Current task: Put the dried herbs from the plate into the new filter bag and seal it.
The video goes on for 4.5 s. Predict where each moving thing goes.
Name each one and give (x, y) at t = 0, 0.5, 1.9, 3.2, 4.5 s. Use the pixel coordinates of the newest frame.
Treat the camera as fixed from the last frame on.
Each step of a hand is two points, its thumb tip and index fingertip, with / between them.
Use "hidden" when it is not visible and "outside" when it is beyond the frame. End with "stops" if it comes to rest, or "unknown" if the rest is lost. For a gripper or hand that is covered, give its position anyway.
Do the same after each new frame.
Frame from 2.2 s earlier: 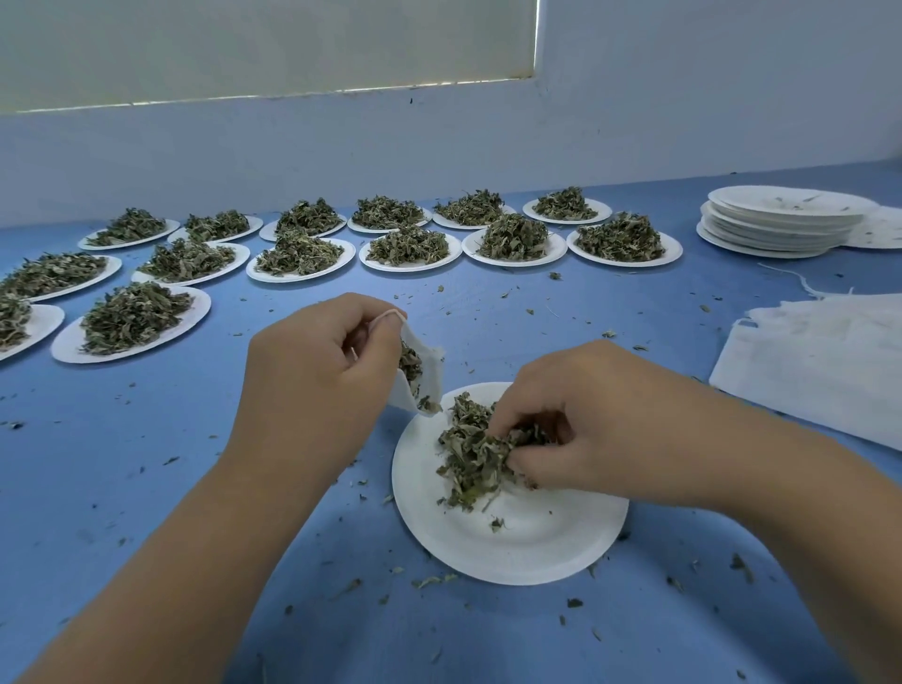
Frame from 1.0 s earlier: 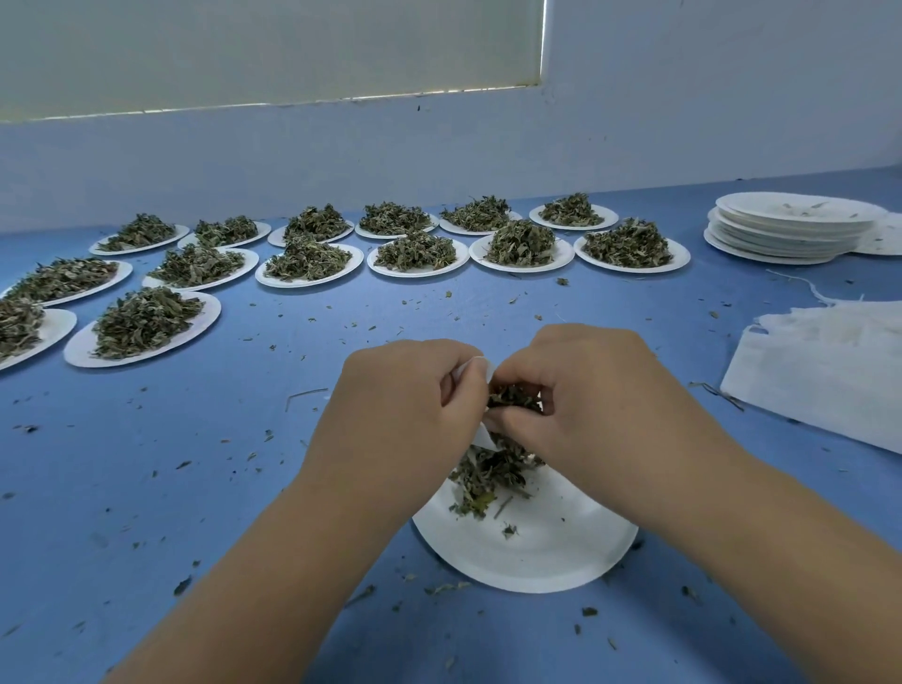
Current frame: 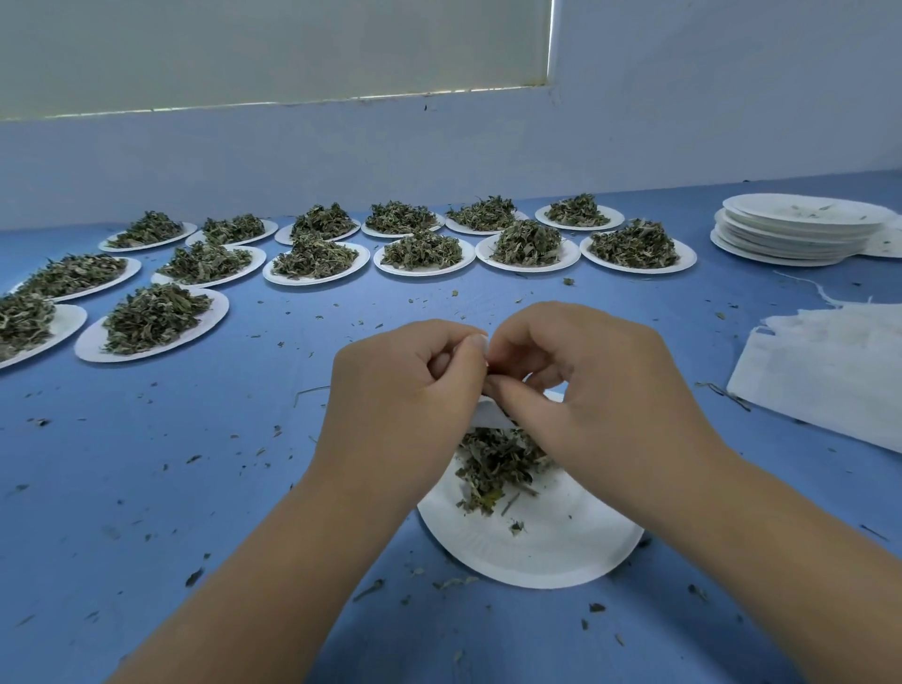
white filter bag: (486, 408) (467, 370) (490, 391) (408, 338) (446, 372)
left hand: (478, 341)/(496, 365) (439, 321)/(461, 349) (478, 317)/(512, 332) (373, 279)/(397, 288) (419, 325)/(432, 331)
right hand: (481, 379)/(482, 364) (510, 335)/(513, 304) (448, 350)/(445, 359) (465, 453)/(463, 405) (472, 471)/(493, 479)

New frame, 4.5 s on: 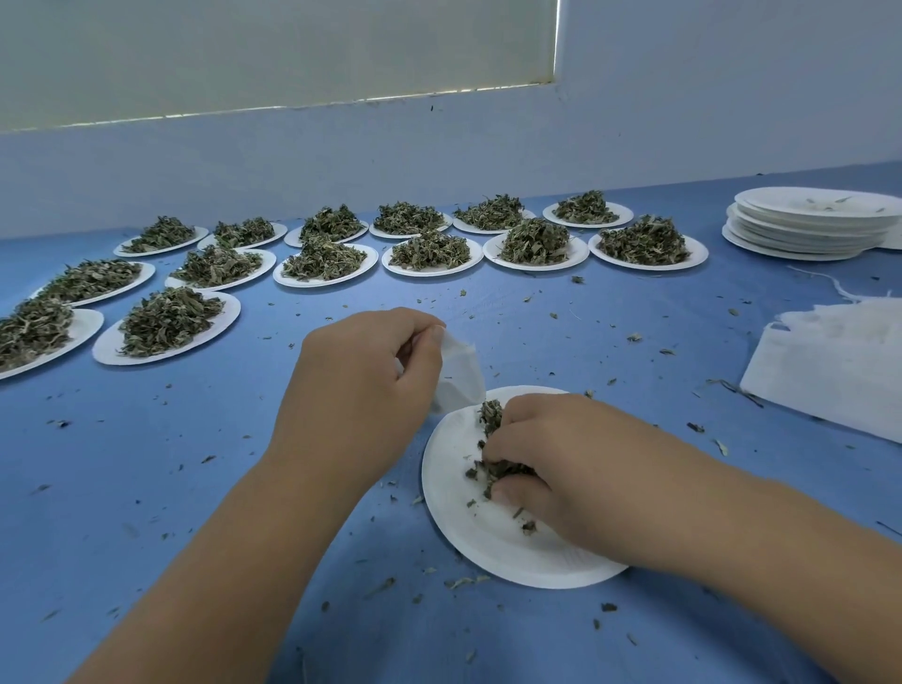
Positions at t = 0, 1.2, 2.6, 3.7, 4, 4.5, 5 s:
white filter bag: (455, 372) (492, 400) (490, 411) (495, 403) (510, 394) (557, 375) (529, 401)
bunch of dried herbs: (502, 454) (503, 374) (544, 478) stops
left hand: (428, 325)/(441, 332) (478, 344)/(494, 353) (484, 344)/(488, 369) (492, 337)/(495, 361) (504, 335)/(512, 359) (547, 362)/(551, 375) (517, 345)/(531, 368)
right hand: (483, 471)/(503, 479) (481, 397)/(499, 368) (496, 387)/(495, 380) (491, 385)/(501, 353) (496, 382)/(519, 330) (502, 394)/(508, 387) (498, 384)/(496, 387)

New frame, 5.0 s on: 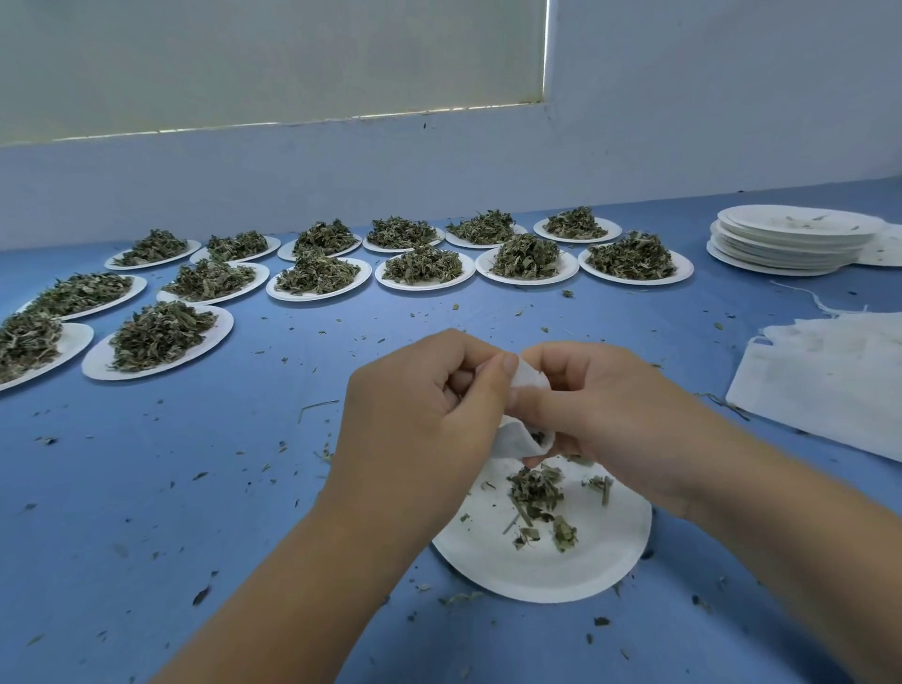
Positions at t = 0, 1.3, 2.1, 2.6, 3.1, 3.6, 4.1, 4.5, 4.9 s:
white filter bag: (521, 416) (411, 359) (418, 365) (426, 368) (429, 371) (431, 374) (438, 382) (442, 384) (449, 388)
bunch of dried herbs: (536, 494) (536, 494) (538, 485) (533, 481) (546, 485) (538, 493) (549, 499) stops
left hand: (508, 362)/(523, 384) (387, 300)/(402, 316) (394, 303)/(406, 320) (402, 313)/(413, 328) (403, 317)/(413, 333) (407, 319)/(420, 334) (417, 326)/(429, 338) (423, 330)/(434, 341) (430, 334)/(441, 343)
right hand: (490, 399)/(489, 402) (555, 400)/(527, 404) (538, 416)/(494, 415) (506, 411)/(461, 394) (532, 415)/(494, 418) (535, 438)/(482, 439) (553, 448)/(497, 458) (516, 563)/(477, 449) (510, 515)/(472, 452)

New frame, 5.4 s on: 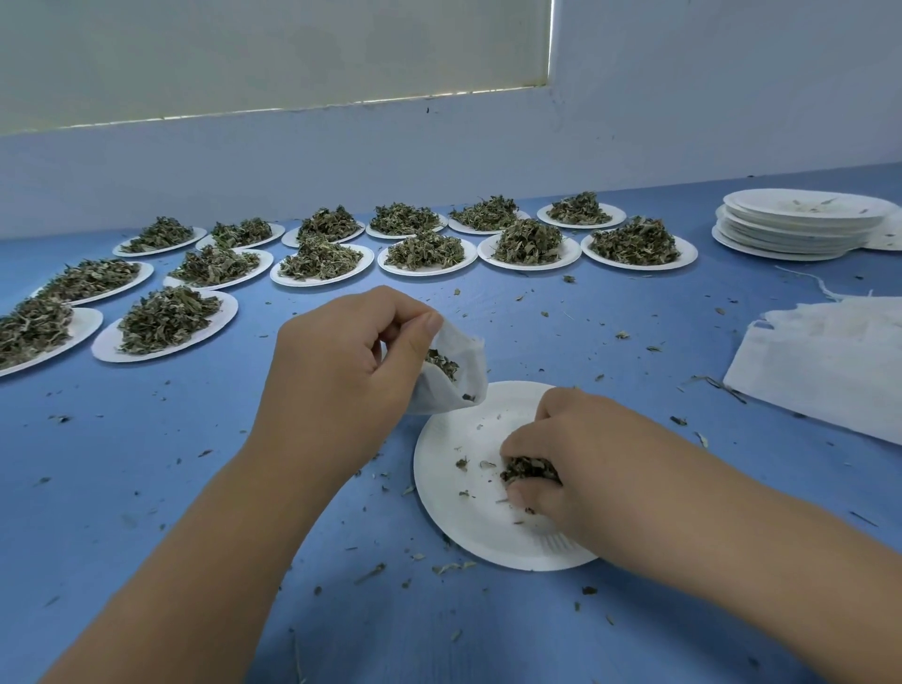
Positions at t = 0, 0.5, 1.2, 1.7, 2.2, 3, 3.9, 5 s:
white filter bag: (448, 368) (457, 369) (486, 400) (487, 417) (493, 414) (472, 396) (480, 392) (501, 394)
bunch of dried herbs: (528, 470) (531, 466) (532, 386) (516, 401) (506, 391) (484, 354) (483, 369) hidden
left hand: (432, 310)/(440, 324) (437, 313)/(442, 327) (478, 346)/(472, 366) (486, 352)/(492, 367) (491, 353)/(502, 368) (470, 327)/(483, 354) (475, 327)/(485, 358) (503, 341)/(525, 370)
right hand: (498, 464)/(501, 465) (540, 450)/(541, 468) (517, 400)/(502, 388) (488, 412)/(488, 390) (502, 404)/(500, 387) (495, 376)/(465, 383) (498, 378)/(484, 379) (455, 463)/(497, 443)

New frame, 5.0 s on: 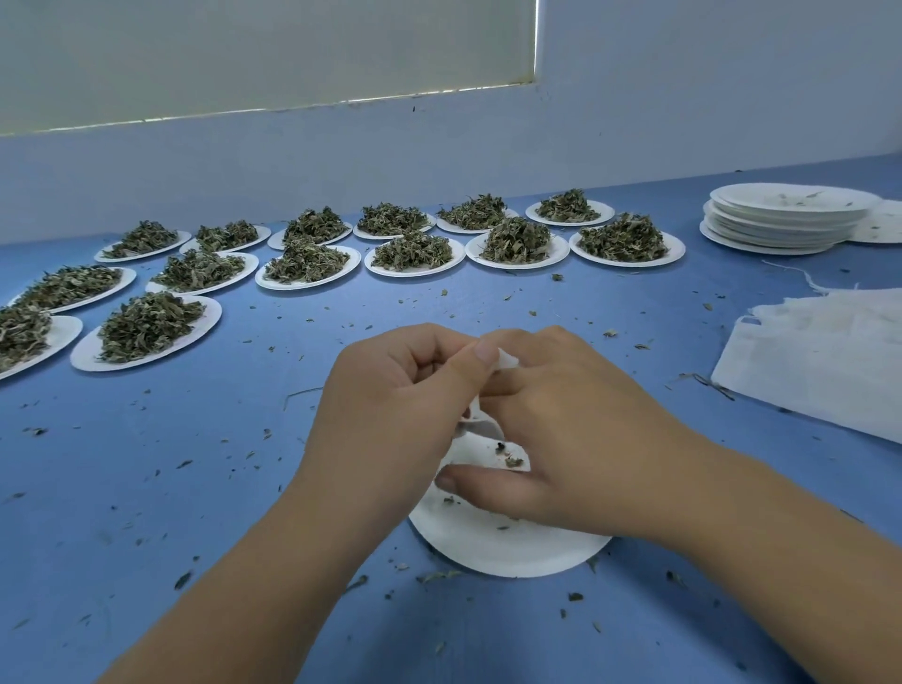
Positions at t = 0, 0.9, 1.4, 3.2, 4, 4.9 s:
white filter bag: (483, 398) (407, 357) (410, 356) (428, 360) stops
left hand: (485, 344)/(506, 373) (372, 282)/(389, 306) (377, 285)/(392, 309) (393, 299)/(407, 319) (396, 301)/(407, 320) (400, 303)/(414, 324)
right hand: (437, 470)/(481, 448) (568, 423)/(526, 430) (549, 456)/(463, 455) (461, 501)/(421, 462) (552, 480)/(481, 473) (522, 527)/(492, 460)

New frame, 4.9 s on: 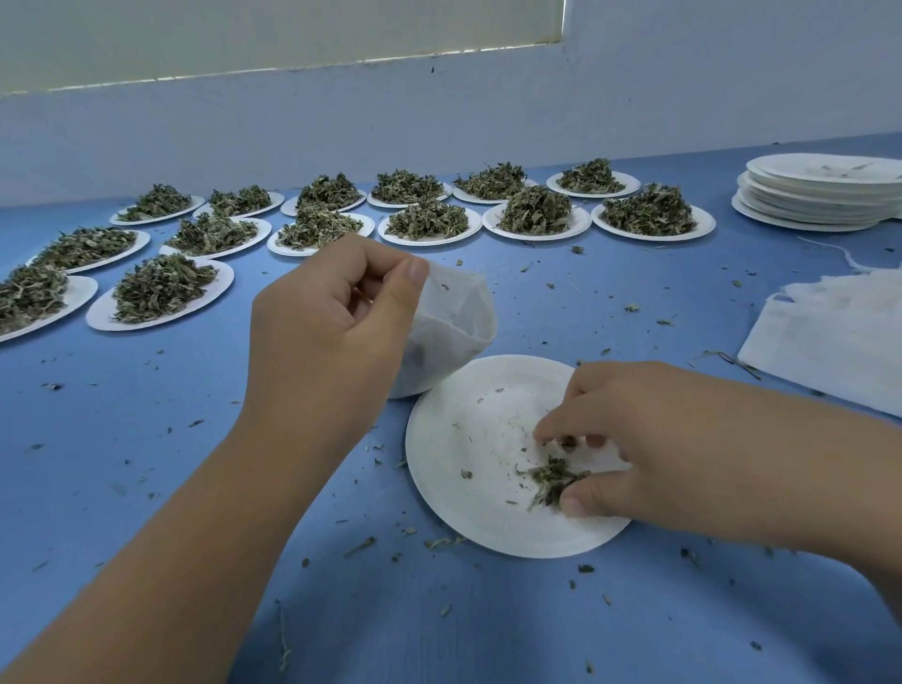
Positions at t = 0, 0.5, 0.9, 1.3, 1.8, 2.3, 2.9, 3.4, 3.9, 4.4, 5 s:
white filter bag: (444, 326) (453, 329) (461, 332) (509, 354) (515, 383) (501, 372) (485, 336) (490, 342) (496, 347) (508, 354) (542, 372)
bunch of dried herbs: (554, 481) (531, 491) (535, 473) (528, 365) (521, 360) (523, 373) hidden hidden hidden hidden hidden
left hand: (414, 262)/(428, 284) (420, 268)/(434, 289) (430, 269)/(439, 292) (483, 297)/(483, 325) (513, 309)/(521, 336) (499, 304)/(512, 331) (458, 274)/(471, 301) (462, 279)/(475, 307) (476, 285)/(485, 312) (488, 295)/(497, 321) (533, 325)/(543, 348)
right hand: (532, 498)/(504, 431) (526, 464)/(513, 482) (539, 454)/(512, 469) (542, 371)/(517, 375) (519, 338)/(486, 332) (519, 347)/(505, 344) (520, 505)/(479, 478) (510, 484)/(504, 505) (547, 361)/(555, 371) (512, 370)/(513, 331) (513, 381)/(485, 367)

